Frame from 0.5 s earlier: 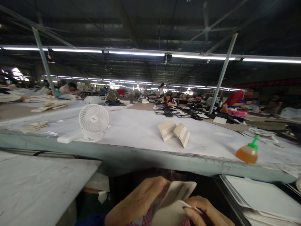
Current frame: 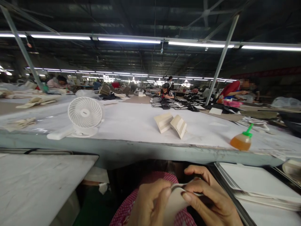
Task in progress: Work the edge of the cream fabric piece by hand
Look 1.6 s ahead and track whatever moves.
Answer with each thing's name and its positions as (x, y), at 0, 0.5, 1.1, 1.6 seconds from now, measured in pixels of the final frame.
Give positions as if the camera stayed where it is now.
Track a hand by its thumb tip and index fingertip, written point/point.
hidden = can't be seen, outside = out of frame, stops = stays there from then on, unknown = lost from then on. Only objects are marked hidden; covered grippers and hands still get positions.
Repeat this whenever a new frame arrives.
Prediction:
cream fabric piece: (175, 205) (179, 209) (181, 207) (186, 212)
left hand: (167, 188)/(172, 189) (173, 195)/(177, 212) (172, 195)/(179, 212) (178, 198)/(180, 204)
right hand: (185, 191)/(184, 197) (185, 196)/(186, 207) stops

